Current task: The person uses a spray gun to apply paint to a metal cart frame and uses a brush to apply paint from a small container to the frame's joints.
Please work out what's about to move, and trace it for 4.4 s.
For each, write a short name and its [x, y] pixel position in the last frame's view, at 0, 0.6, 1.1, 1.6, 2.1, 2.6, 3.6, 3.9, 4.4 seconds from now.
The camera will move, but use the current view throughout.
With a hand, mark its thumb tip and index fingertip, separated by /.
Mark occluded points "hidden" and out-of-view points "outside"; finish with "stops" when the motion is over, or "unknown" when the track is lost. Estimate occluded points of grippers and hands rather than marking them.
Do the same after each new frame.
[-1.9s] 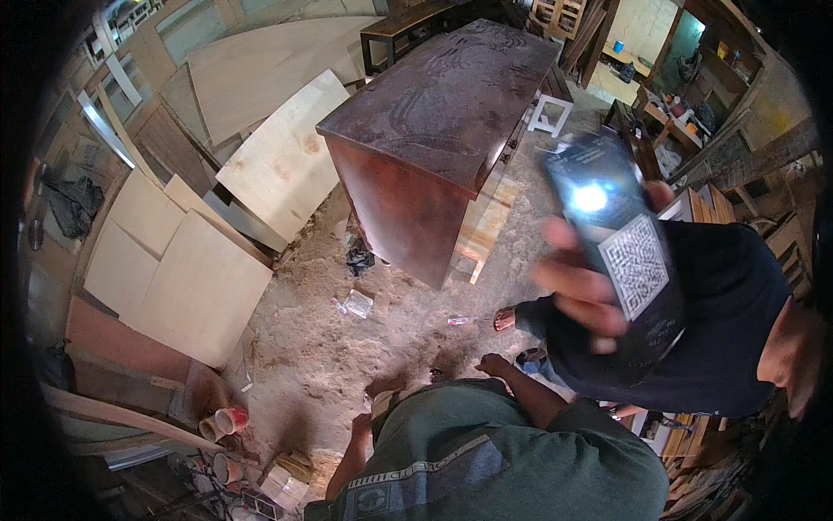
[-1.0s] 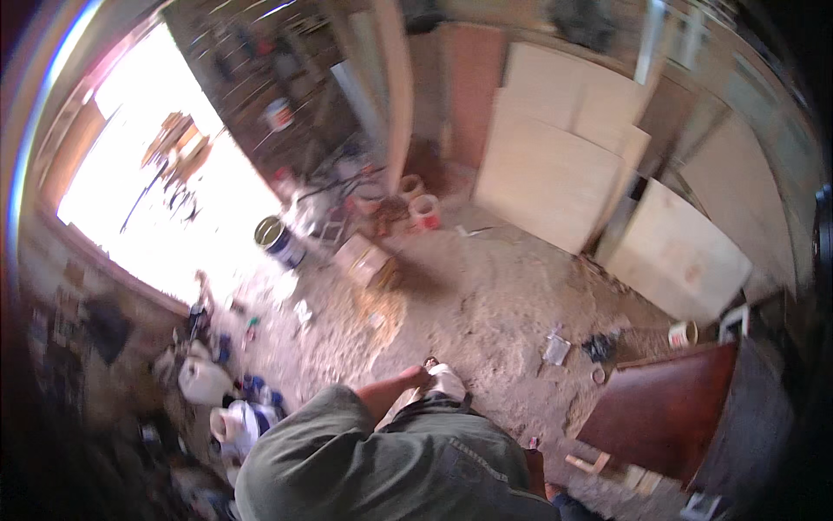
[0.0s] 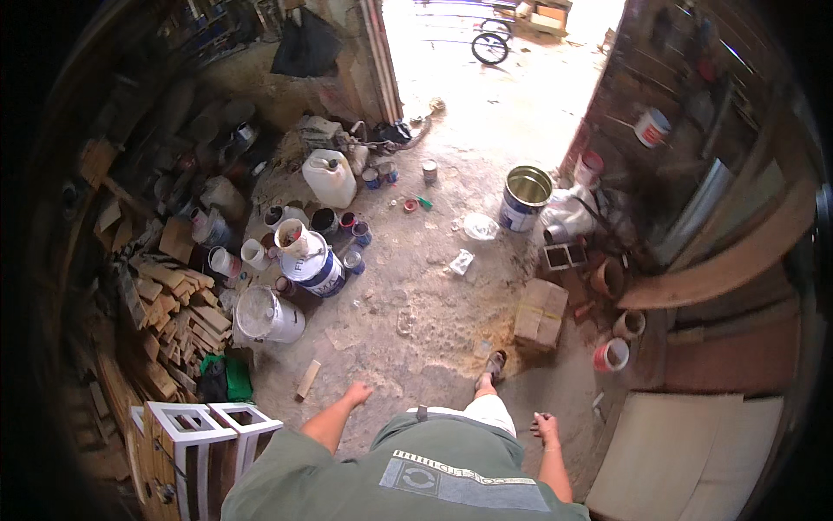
left hand: [375, 390]/[369, 393] [420, 313]/[417, 317] [418, 173]/[414, 179] [441, 133]/[438, 140] [456, 144]/[457, 151] [409, 76]/[405, 78] outside outside [365, 9]/[350, 15]
right hand: [535, 413]/[535, 417] [536, 253]/[542, 256] [528, 201]/[532, 204] [528, 149]/[529, 152] [506, 59]/[508, 61] [475, 84]/[478, 87] [437, 64]/[438, 67] [430, 68]/[431, 70] [359, 53]/[356, 52]

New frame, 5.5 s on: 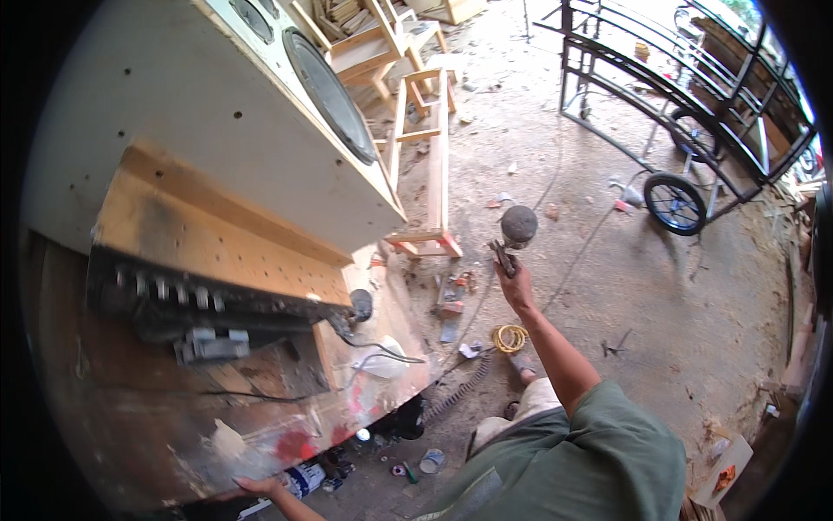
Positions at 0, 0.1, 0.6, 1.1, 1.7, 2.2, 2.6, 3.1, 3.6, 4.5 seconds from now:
paint spray gun with metal cup: [512, 246] [557, 258] [689, 332] [731, 403] hidden hidden hidden hidden hidden [782, 179]
round gray spray cup lid: [519, 221] [568, 232] [716, 311] [754, 392] hidden hidden hidden hidden hidden [782, 166]
yellow coiled air hose: [506, 340] [519, 345] [569, 377] [578, 398] [630, 418] [660, 397] [689, 404] [719, 361] [718, 308] [719, 300]
left hand: [237, 477]/[214, 485] [236, 469]/[207, 484] [234, 453]/[194, 471] [433, 463]/[381, 468] [708, 424]/[709, 407] [697, 372]/[682, 364] [720, 349]/[706, 353] [746, 309]/[738, 312] [758, 279]/[750, 280] [752, 240]/[750, 245]
right hand: [495, 265]/[501, 257] [534, 274]/[539, 272] [667, 345]/[664, 349] [712, 411]/[709, 408] [767, 439]/[764, 439] unknown

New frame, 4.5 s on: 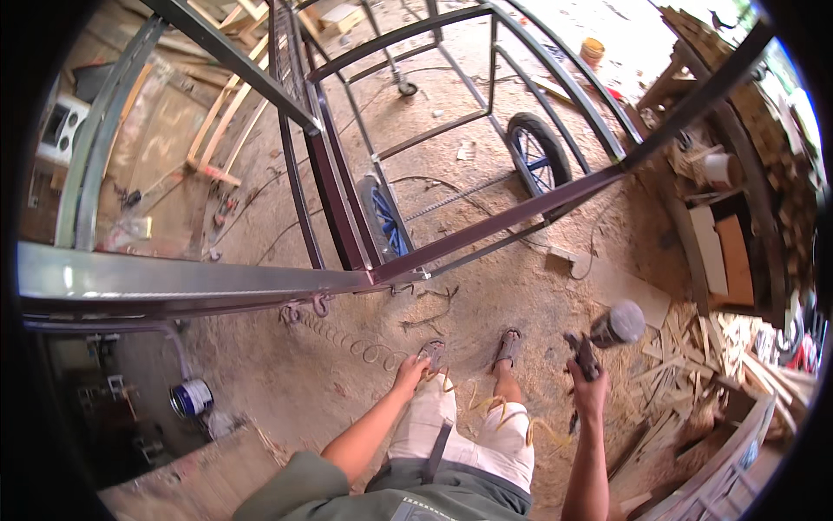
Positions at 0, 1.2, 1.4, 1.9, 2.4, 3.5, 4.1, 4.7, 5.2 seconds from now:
paint spray gun with metal cup: [597, 343] [451, 144] [421, 156] [435, 142] [505, 122] [455, 152] [495, 139] [523, 268] [490, 341]
round gray spray cup lid: [626, 320] [458, 126] [426, 138] [439, 123] [513, 105] [458, 133] [502, 123] [530, 251] [500, 321]
yellow coiled air hose: [449, 383] [458, 272] [448, 281] [457, 275] [480, 271] [475, 287] [488, 281] [498, 375] [404, 414]
left hand: [431, 360]/[429, 362] [478, 373]/[463, 357] [482, 374]/[465, 358] [487, 379]/[467, 362] [482, 383]/[466, 366] [481, 376]/[469, 361] [482, 381]/[469, 367] [489, 403]/[470, 387] [395, 421]/[387, 418]
right hand: [571, 362]/[577, 363] [439, 155]/[445, 153] [415, 166]/[420, 165] [422, 157]/[427, 154] [489, 133]/[496, 129] [445, 166]/[449, 161] [481, 154]/[486, 149] [513, 287]/[516, 276] [466, 354]/[474, 346]

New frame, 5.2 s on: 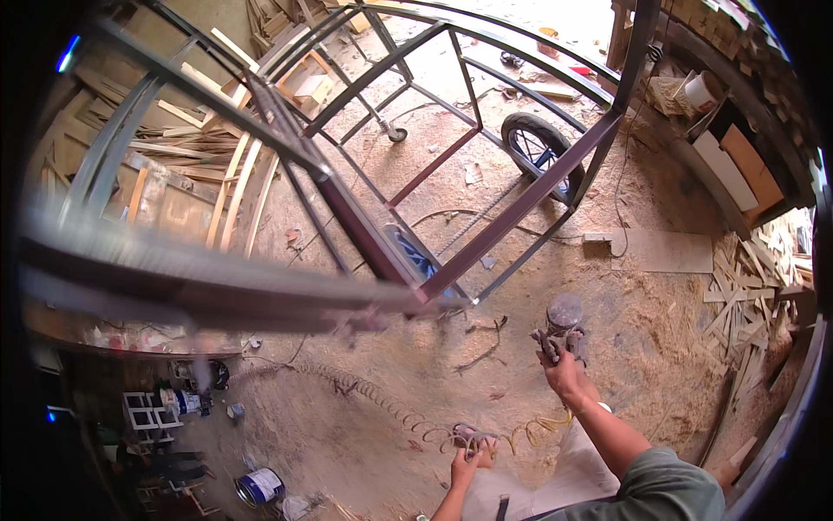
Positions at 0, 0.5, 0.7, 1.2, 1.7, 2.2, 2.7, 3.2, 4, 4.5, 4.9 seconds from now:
paint spray gun with metal cup: [561, 333] [367, 389] [320, 354] [313, 241] [334, 214] [393, 200] [412, 146] [438, 143] [360, 206] [288, 216] [229, 241]
round gray spray cup lid: [565, 310] [367, 362] [315, 322] [322, 218] [349, 202] [406, 189] [416, 120] [440, 118] [367, 193] [299, 208] [239, 227]
yellow coiled air hose: [488, 439] [347, 493] [312, 469] [243, 348] [241, 264] [289, 233] [305, 216] [310, 227] [290, 225] [230, 226] [211, 250]
left hand: [479, 451]/[469, 450] [320, 484]/[320, 488] [284, 465]/[288, 466] [217, 365]/[222, 363] [209, 270]/[213, 271] [246, 234]/[253, 230] [268, 220]/[278, 220] [269, 217]/[281, 219] [254, 225]/[260, 225] [224, 213]/[225, 216] [220, 228]/[227, 221]
right hand: [540, 355]/[545, 345] [357, 413]/[367, 407] [311, 379]/[321, 375] [296, 258]/[306, 254] [324, 212]/[327, 216] [386, 193]/[393, 201] [409, 139]/[419, 137] [431, 143]/[444, 141] [358, 203]/[363, 207] [277, 215]/[283, 220] [214, 244]/[228, 248]

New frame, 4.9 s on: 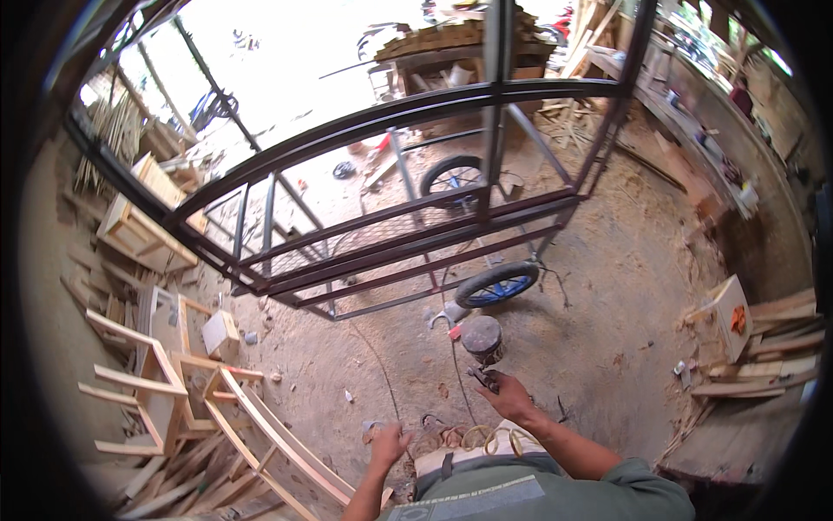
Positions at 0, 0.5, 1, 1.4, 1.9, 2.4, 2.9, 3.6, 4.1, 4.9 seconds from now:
paint spray gun with metal cup: [484, 361] [643, 330] [686, 241] [695, 218] [710, 238] [635, 135] [638, 106] [697, 143] [704, 143] [676, 104]
round gray spray cup lid: [480, 333] [640, 307] [696, 211] [674, 151] [640, 158] [619, 127] [616, 110] [658, 106] [676, 112] [677, 113]
yellow coiled air hose: [456, 438] [636, 399] [674, 284] [682, 236] [650, 222] [640, 173] [640, 138] [686, 144] [691, 139] [679, 113]
left hand: [415, 435]/[403, 430] [654, 328]/[660, 285] [700, 219]/[688, 203] [673, 142]/[671, 153] [639, 155]/[636, 161] [615, 124]/[616, 134] [612, 107]/[612, 114] [661, 109]/[653, 103] [678, 118]/[675, 108] [629, 139]/[624, 140]
right hand: [478, 390]/[484, 377] [622, 360]/[623, 351] [672, 265]/[673, 261] [692, 229]/[696, 221] [703, 246]/[706, 246] [640, 145]/[633, 137] [633, 110]/[633, 112] [692, 143]/[693, 143] [700, 143]/[701, 143] [676, 107]/[676, 107]

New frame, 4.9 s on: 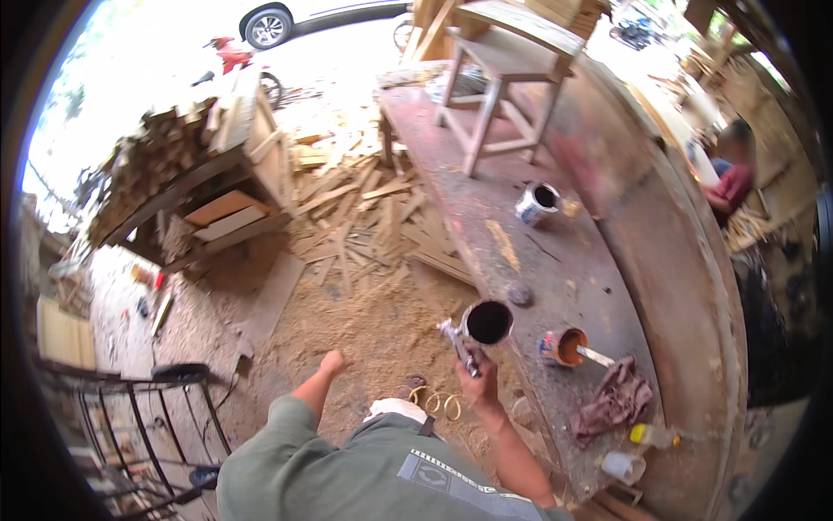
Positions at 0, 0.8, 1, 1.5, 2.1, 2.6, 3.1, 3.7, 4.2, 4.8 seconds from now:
paint spray gun with metal cup: [474, 333] [422, 282] [451, 295] [451, 305] [450, 320] [466, 349] [470, 356] [474, 359] [481, 362] [475, 358]
yellow coiled air hose: [436, 402] [448, 397] [477, 407] [480, 415] [432, 438] [430, 430] [435, 433] [435, 434] [437, 438] [425, 431]
flat paint stirring stick: [595, 356] [595, 356] [595, 356] [595, 356] [595, 356] [584, 345] [584, 340] stops
left hand: [355, 362]/[343, 364] [448, 373]/[440, 352] [485, 379]/[471, 353] [473, 376]/[466, 357] [445, 361]/[441, 374] [463, 385]/[460, 394] [468, 391]/[465, 395] [469, 396]/[464, 399] [474, 399]/[468, 404] [461, 394]/[456, 395]
right hand: [454, 360]/[461, 354] [414, 317]/[424, 309] [439, 329]/[450, 321] [442, 341]/[450, 333] [583, 367]/[582, 370] [578, 343]/[579, 340] [579, 338]/[582, 336] [575, 340]/[577, 334] [575, 341]/[578, 335] [581, 337]/[583, 330]

